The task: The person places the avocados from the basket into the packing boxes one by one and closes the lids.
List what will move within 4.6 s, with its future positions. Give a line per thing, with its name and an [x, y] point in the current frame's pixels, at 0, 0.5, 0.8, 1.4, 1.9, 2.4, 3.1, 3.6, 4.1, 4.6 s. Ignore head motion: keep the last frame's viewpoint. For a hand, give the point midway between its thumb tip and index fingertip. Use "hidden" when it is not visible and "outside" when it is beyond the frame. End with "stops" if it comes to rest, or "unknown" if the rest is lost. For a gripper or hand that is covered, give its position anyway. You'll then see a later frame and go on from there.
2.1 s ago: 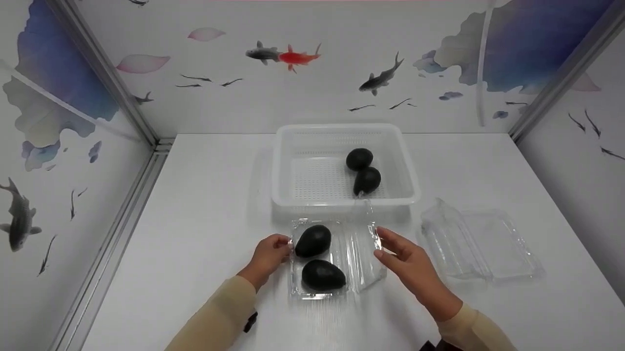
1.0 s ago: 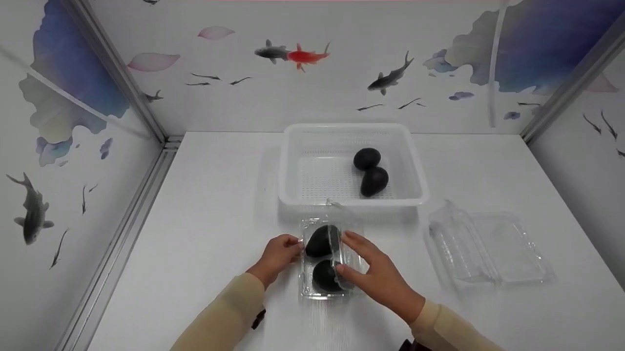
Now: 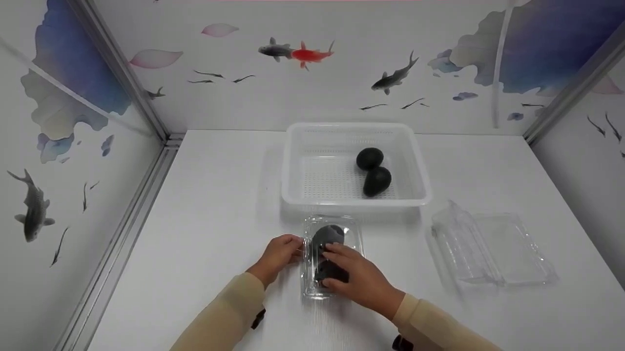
clear clamshell box with two avocados: [332, 256] [333, 257] [332, 257] [333, 257] [332, 258] [333, 258] [341, 257] [347, 254] stops
left hand: [309, 243] [310, 242] [310, 239] [311, 227] [310, 227] [310, 228] [309, 234] [310, 246] [313, 254] [314, 255]
right hand: [329, 268] [329, 273] [328, 274] [331, 271] [360, 267] [367, 284] [381, 269] [391, 252] [394, 242] [392, 263]

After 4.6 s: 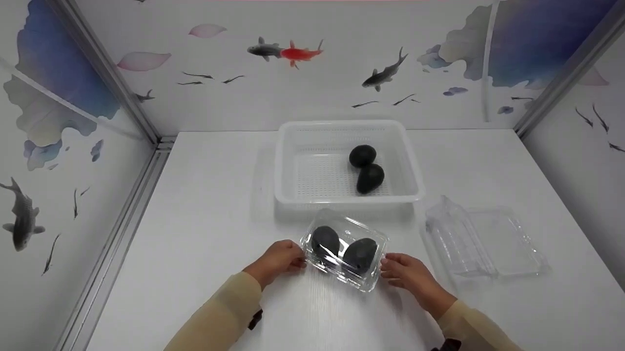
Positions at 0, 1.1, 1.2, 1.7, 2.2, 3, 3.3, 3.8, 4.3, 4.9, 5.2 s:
left hand: [309, 254] [320, 271] [321, 270] [320, 264] [320, 264] [320, 267] [321, 266] [317, 261] [324, 251] [320, 254] [315, 255]

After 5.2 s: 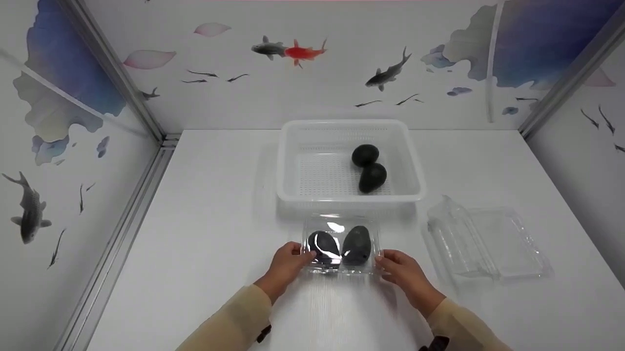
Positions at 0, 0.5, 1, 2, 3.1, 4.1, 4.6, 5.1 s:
clear clamshell box with two avocados: [341, 246] [325, 245] [309, 242] [285, 239] [275, 236] stops
left hand: [316, 253] [300, 253] [284, 249] [258, 246] [246, 242] [261, 234] [289, 234] [319, 240]
right hand: [381, 256] [365, 257] [348, 253] [323, 250] [315, 247] [354, 246] [388, 241] [433, 226]

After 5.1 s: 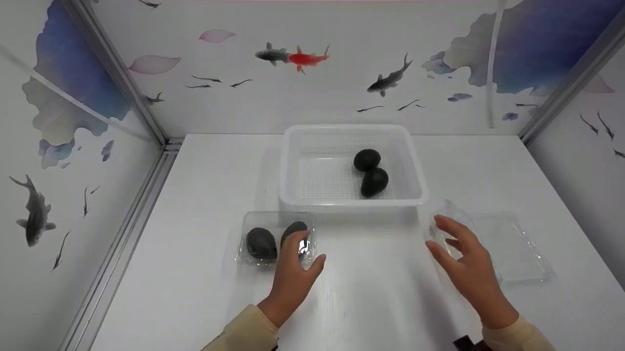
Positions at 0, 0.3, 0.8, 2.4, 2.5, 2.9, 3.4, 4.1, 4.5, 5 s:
empty clear clamshell box: [489, 247] [489, 247] [489, 247] [489, 247] [489, 247] [484, 246] [484, 245] [476, 244] [478, 246] [465, 256]
left hand: [322, 243] [329, 244] [336, 244] [369, 245] [370, 246] [374, 247] [386, 248] [385, 245] [390, 244] [392, 251]
right hand: [435, 230] [472, 217] [513, 210] [529, 254] unknown

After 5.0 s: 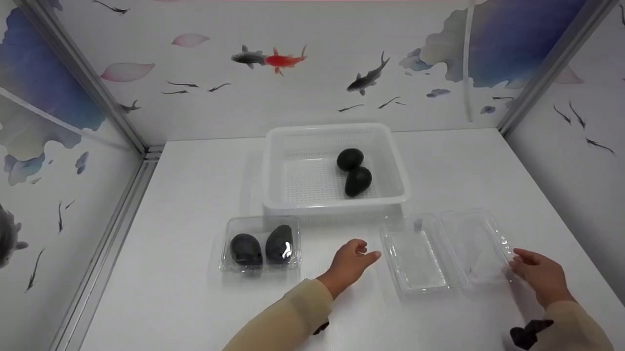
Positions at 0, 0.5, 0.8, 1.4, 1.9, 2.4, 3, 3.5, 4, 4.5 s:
empty clear clamshell box: [446, 252] [431, 252] [421, 255] [406, 253] [393, 253] [385, 252] [380, 251] stops
left hand: [377, 249] [373, 253] [369, 255] [355, 254] [342, 250] [333, 245] [329, 243] [327, 242] [329, 247] [330, 247]
right hand: [515, 257] [497, 257] [486, 257] [470, 258] [456, 258] [449, 260] [444, 260] [441, 258] [442, 256] [447, 240]

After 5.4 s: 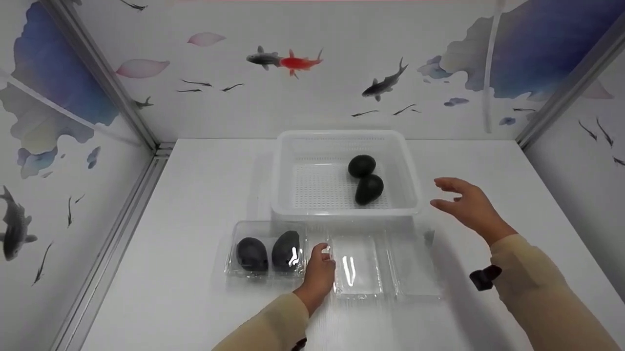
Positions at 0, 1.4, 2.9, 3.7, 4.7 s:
dark pear-shaped avocado: [369, 189] [369, 189] [368, 194] [371, 185] [383, 187]
right hand: [435, 192] [384, 184] [377, 194] [379, 189] [392, 190]

